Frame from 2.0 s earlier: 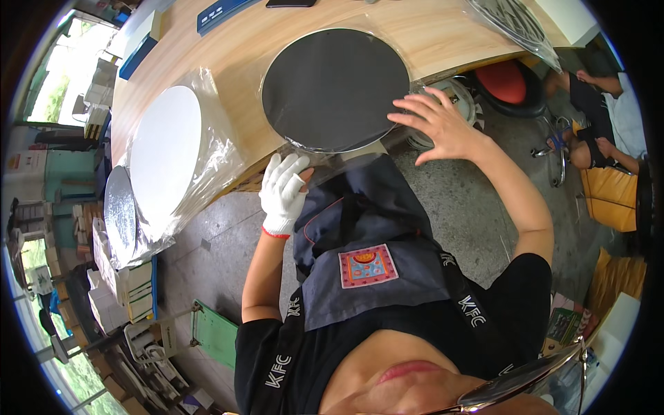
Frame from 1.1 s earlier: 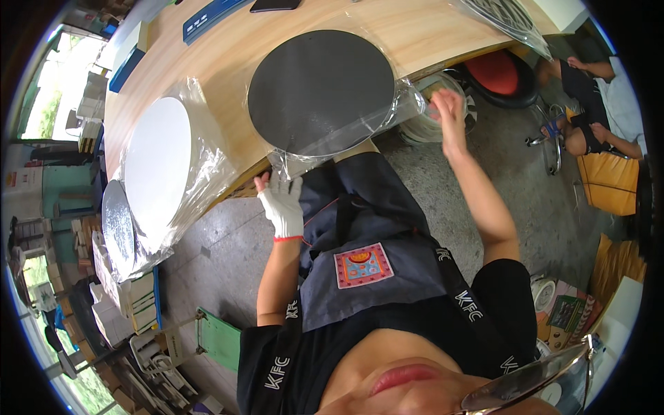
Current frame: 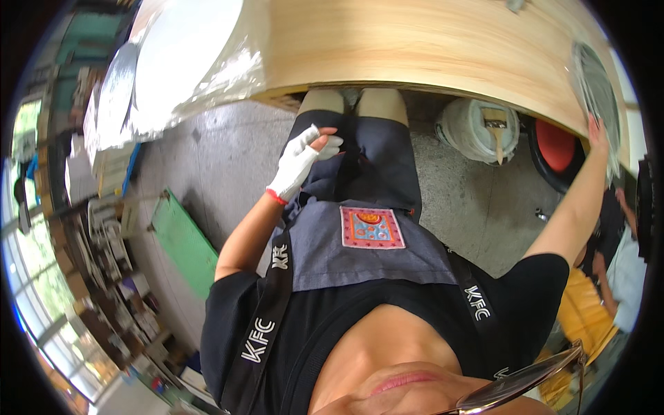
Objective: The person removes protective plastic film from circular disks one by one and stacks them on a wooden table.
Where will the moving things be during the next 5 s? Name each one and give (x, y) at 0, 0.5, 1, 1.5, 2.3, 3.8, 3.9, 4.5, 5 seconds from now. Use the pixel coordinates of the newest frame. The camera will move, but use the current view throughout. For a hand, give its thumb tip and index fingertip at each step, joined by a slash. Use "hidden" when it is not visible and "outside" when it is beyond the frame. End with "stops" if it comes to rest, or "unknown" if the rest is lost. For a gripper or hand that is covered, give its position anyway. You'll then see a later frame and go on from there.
left hand: (324, 138)/(332, 133) (201, 101)/(187, 76) (240, 79)/(219, 62) (228, 64)/(230, 48) (231, 37)/(235, 12) (221, 46)/(220, 17) (222, 47)/(221, 18) (211, 55)/(214, 28) (231, 116)/(223, 83)
right hand: (595, 110)/(589, 110) (491, 66)/(486, 66) (282, 30)/(286, 25) (293, 24)/(298, 20) (317, 13)/(303, 7) (242, 112)/(231, 107) (234, 113)/(220, 98) (205, 148)/(198, 149) (245, 95)/(216, 81)

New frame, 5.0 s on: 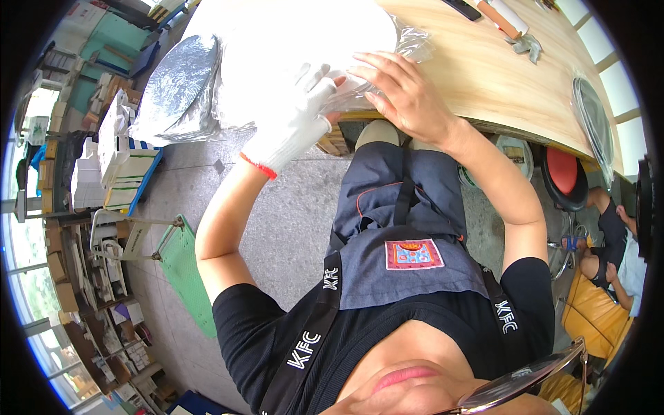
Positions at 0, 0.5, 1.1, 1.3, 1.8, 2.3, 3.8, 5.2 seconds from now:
left hand: (336, 116)/(341, 81) (331, 105)/(343, 79) (319, 106)/(329, 82) (305, 97)/(314, 79) (307, 111)/(317, 85) (241, 54)/(241, 35) (322, 99)/(328, 73) (307, 81)/(324, 65)
right hand: (371, 95)/(355, 72) (417, 65)/(416, 59) (366, 93)/(364, 84) (358, 90)/(354, 78) (356, 87)/(342, 73) (382, 72)/(355, 62) (356, 81)/(350, 74) (357, 69)/(354, 63)

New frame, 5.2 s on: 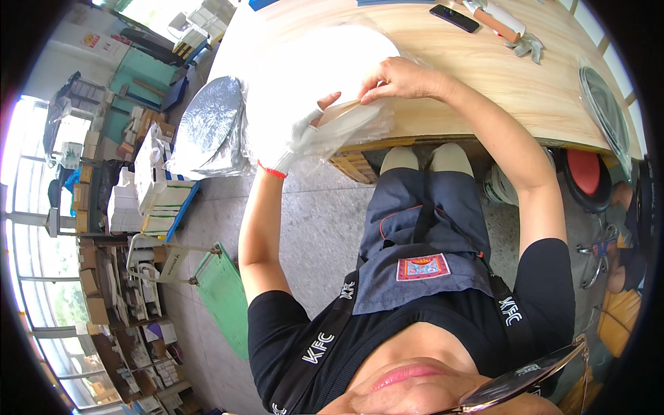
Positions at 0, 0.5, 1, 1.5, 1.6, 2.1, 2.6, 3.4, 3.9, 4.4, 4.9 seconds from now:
left hand: (320, 120)/(333, 103) (326, 119)/(334, 107) (324, 114)/(327, 105) (320, 118)/(335, 107) (322, 123)/(336, 111) (328, 121)/(334, 106) (325, 121)/(332, 106) (326, 125)/(332, 103) (315, 116)/(318, 99) (315, 115)/(319, 97) (310, 107)/(310, 105)
right hand: (362, 104)/(360, 98) (360, 101)/(349, 91) (356, 100)/(353, 91) (365, 117)/(348, 83) (367, 117)/(355, 92) (360, 110)/(362, 95) (365, 110)/(363, 94) (362, 110)/(359, 95) (356, 110)/(349, 102) (356, 110)/(356, 110) (344, 107)/(346, 104)

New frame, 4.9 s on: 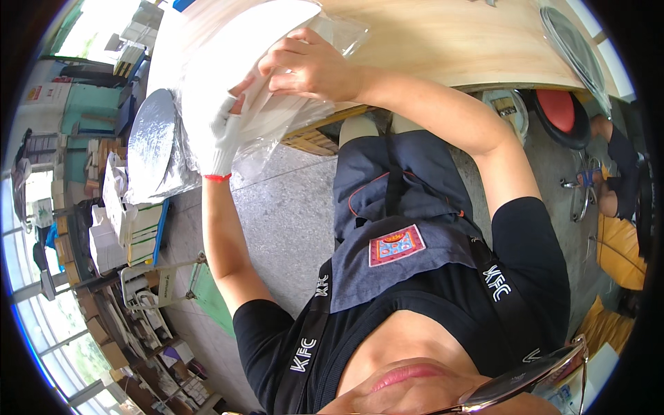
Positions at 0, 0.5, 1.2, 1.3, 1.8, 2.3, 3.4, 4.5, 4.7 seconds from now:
left hand: (245, 100)/(244, 97) (253, 104)/(255, 95) (273, 113)/(275, 95) (274, 111)/(274, 88) (253, 100)/(253, 91) (229, 133)/(234, 124) (240, 132)/(247, 121) (251, 102)/(255, 98) (253, 100)/(259, 94)
right hand: (279, 92)/(280, 88) (284, 91)/(267, 63) (301, 87)/(283, 64) (286, 81)/(277, 61) (307, 98)/(303, 85) (301, 106)/(302, 89) (307, 88)/(304, 85) (315, 81)/(308, 65) (312, 77)/(306, 65)

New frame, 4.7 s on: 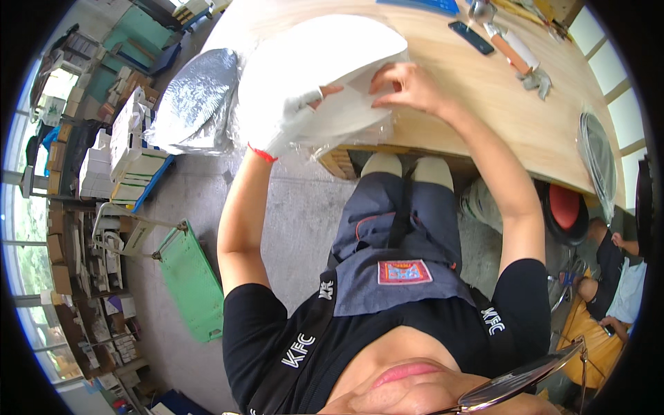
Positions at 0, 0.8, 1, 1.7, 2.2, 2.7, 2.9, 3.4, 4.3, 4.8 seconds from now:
white disk: (316, 58) (319, 52) (320, 52) (322, 52) (324, 49) (324, 52) (324, 51) (323, 52) (327, 54) (333, 53)
left hand: (317, 100)/(324, 98) (319, 96)/(334, 86) (316, 98)/(332, 90) (315, 102)/(321, 103) (317, 95)/(338, 81) (308, 101)/(326, 98) (307, 102)/(319, 101) (330, 107)/(339, 87) (318, 108)/(334, 94) (352, 131)/(363, 104)
right hand: (376, 104)/(374, 91) (369, 107)/(369, 93) (370, 112)/(369, 98) (367, 89)/(365, 85) (376, 106)/(374, 93) (375, 98)/(373, 90) (377, 94)/(367, 86) (375, 87)/(367, 83) (364, 87)/(363, 82) (368, 80)/(369, 75)

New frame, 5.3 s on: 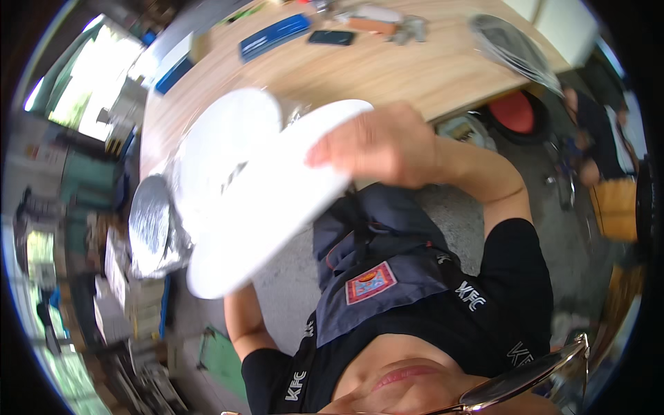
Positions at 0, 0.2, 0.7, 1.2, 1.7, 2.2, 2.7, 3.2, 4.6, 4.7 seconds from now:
white disk: (275, 199) (336, 72) (442, 83) stops
white disk with clear plastic film: (226, 145) (226, 145) (226, 145) (209, 164) (216, 161) (222, 162) (233, 163) (243, 160) (216, 184) (215, 183)
left hand: (261, 200)/(249, 183) (261, 197)/(250, 169) (278, 217)/(272, 186) (243, 190)/(238, 169) (248, 170)/(247, 158) (250, 178)/(250, 173) (260, 180)/(260, 163) (269, 176)/(269, 158) (265, 215)/(284, 214) (273, 214)/(290, 216)
right hand: (337, 159)/(337, 156) (439, 32)/(439, 13) (465, 121)/(457, 108) (316, 148)/(302, 135) (305, 117)/(311, 104) (317, 115)/(324, 113) (344, 150)/(354, 150) (348, 138)/(354, 138) (285, 198)/(277, 191) (283, 196)/(274, 189)

